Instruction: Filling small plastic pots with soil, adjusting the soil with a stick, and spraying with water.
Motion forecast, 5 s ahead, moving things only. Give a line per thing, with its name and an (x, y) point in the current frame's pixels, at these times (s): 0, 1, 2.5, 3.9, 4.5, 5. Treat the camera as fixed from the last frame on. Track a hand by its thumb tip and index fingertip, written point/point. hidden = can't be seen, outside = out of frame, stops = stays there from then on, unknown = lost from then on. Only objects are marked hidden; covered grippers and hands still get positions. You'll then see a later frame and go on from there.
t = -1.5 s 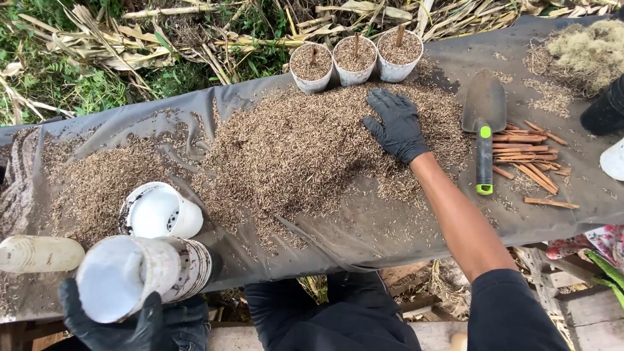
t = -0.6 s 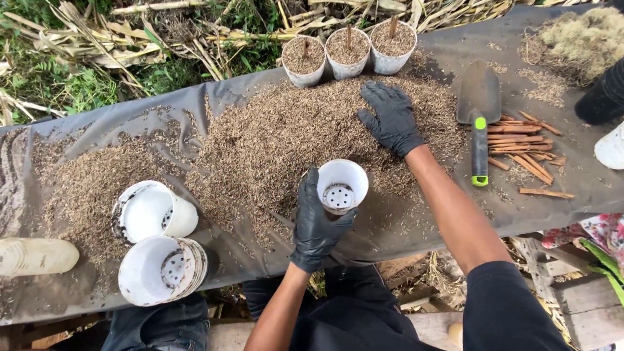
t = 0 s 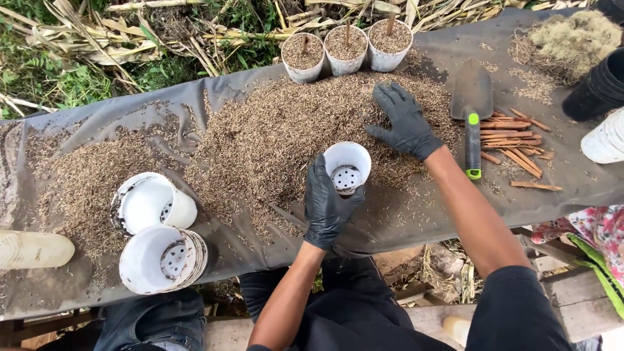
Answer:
small white plastic pot: (347, 167) (318, 172) (351, 165) (356, 154) (353, 162) (354, 170)
left hand: (362, 187)/(319, 151) (331, 198)/(283, 159) (366, 183)/(319, 143) (375, 165)/(325, 128) (371, 176)/(323, 132) (373, 192)/(331, 147)
right hand: (362, 132)/(371, 90) (360, 157)/(355, 115) (365, 125)/(374, 98) (346, 138)/(349, 116) (394, 118)/(370, 113) (380, 140)/(393, 107)

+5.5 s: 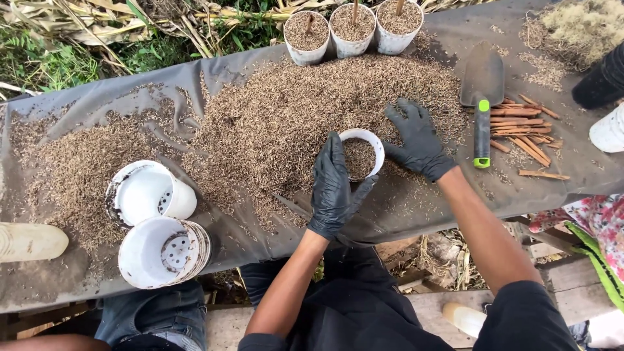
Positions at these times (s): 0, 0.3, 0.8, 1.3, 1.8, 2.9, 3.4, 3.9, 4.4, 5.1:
small white plastic pot: (360, 155) (359, 157) (355, 155) (355, 155) (364, 156) (377, 160) (371, 163) (358, 161) (364, 163) (356, 161)
left hand: (377, 176)/(336, 132) (374, 181)/(333, 137) (342, 180)/(328, 145) (326, 175)/(324, 175) (359, 179)/(334, 144) (392, 177)/(349, 122) (377, 187)/(339, 133) (372, 182)/(326, 137) (375, 186)/(329, 137) (370, 185)/(327, 135)
right hand: (374, 146)/(384, 106) (375, 142)/(379, 107) (376, 143)/(377, 114) (380, 144)/(386, 119) (395, 102)/(405, 92) (363, 141)/(366, 123) (418, 103)/(418, 104) (389, 144)/(402, 116) (400, 124)/(423, 92) (378, 138)/(379, 110)

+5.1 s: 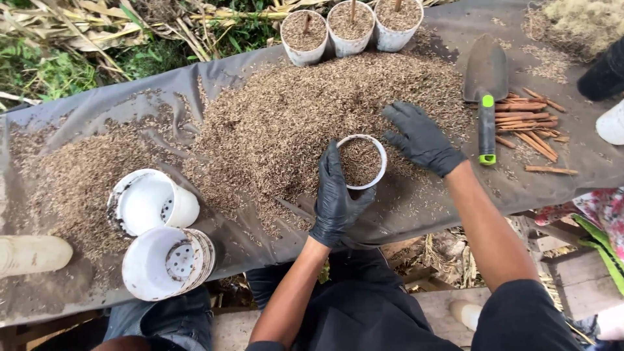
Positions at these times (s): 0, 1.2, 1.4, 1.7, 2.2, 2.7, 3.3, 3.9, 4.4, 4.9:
left hand: (376, 186)/(331, 136) (377, 188)/(341, 147) (380, 186)/(343, 144) (389, 182)/(367, 141) (387, 177)/(382, 146) (376, 169)/(378, 146) (371, 159)/(362, 147) (389, 180)/(380, 152) (374, 170)/(370, 146) (369, 174)/(363, 154)
right hand: (382, 136)/(382, 108) (381, 140)/(386, 104) (381, 146)/(380, 113) (378, 147)/(379, 115) (380, 149)/(376, 120) stops

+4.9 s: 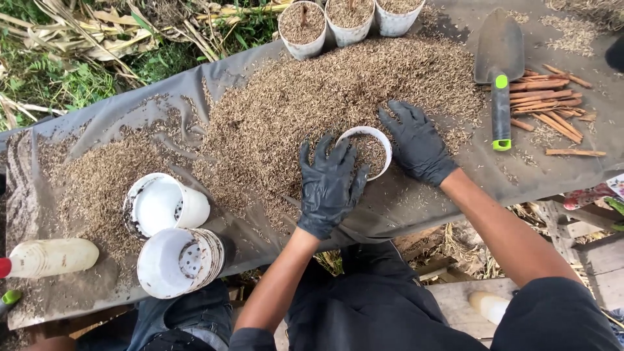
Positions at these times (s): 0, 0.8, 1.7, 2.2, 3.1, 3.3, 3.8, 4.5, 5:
small white plastic pot: (366, 153) (365, 154) (374, 142) (370, 152) (362, 158) (363, 156) (363, 156) (374, 151) (366, 156)
left hand: (370, 168)/(363, 148) (366, 191)/(357, 155) (404, 153)/(348, 100) (400, 163)/(340, 109) (375, 182)/(347, 144) (376, 186)/(350, 148) (377, 182)/(346, 133) (380, 174)/(361, 124) (349, 179)/(328, 147)
right hand: (388, 141)/(380, 111) (389, 135)/(391, 106) (381, 99)/(392, 92) (355, 141)/(351, 130) (408, 144)/(421, 107) (409, 156)/(431, 113) (404, 157)/(404, 131) (403, 152)/(402, 129) (418, 132)/(418, 119)

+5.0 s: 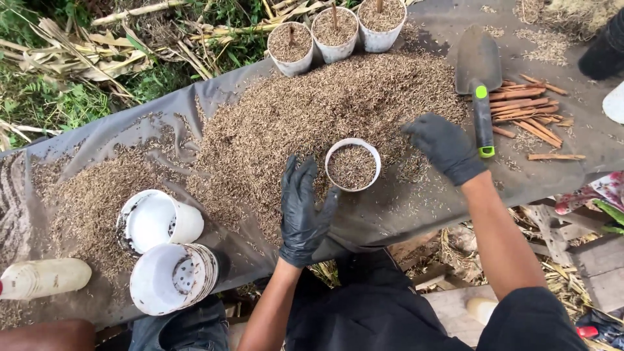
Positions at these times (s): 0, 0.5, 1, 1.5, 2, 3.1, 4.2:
short brown stick: hidden hidden hidden (519, 111) (546, 94) hidden (362, 172)
left hand: (338, 188)/(316, 158) (371, 189)/(343, 131) (370, 184)/(325, 136) (371, 190)/(332, 145) (379, 190)/(340, 150) stops
right hand: (405, 141)/(404, 129) (424, 123)/(413, 105) (518, 98)/(516, 89) (525, 117)/(531, 106) (545, 92)/(555, 88) (360, 163)/(366, 156) (362, 169)/(371, 164)

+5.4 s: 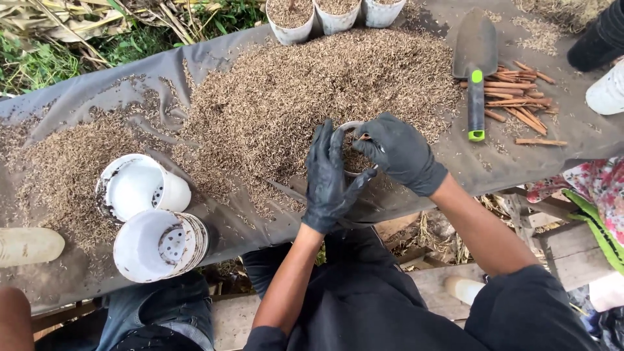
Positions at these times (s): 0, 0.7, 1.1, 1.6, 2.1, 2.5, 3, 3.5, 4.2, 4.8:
spray bottle with red and white trigger: (466, 291) (466, 291) (466, 291) (491, 277) (486, 275) (500, 262) (540, 230) (488, 197) (448, 147) (425, 176)
left hand: (376, 170)/(342, 128) (357, 179)/(346, 149) (359, 178)/(345, 150) (354, 181)/(334, 156) (353, 182)/(336, 151) (349, 177)/(332, 147) (355, 178)/(339, 147) (350, 175)/(332, 144) (350, 179)/(332, 147) (354, 179)/(340, 149)
right hand: (354, 144)/(361, 131) (515, 272)/(547, 260) (510, 316)/(528, 300) (504, 269)/(530, 247) (480, 269)/(493, 256) (518, 253)/(506, 238) (505, 210)/(500, 168) (481, 201)/(473, 160) (486, 201)/(482, 168) (448, 200)/(436, 156)

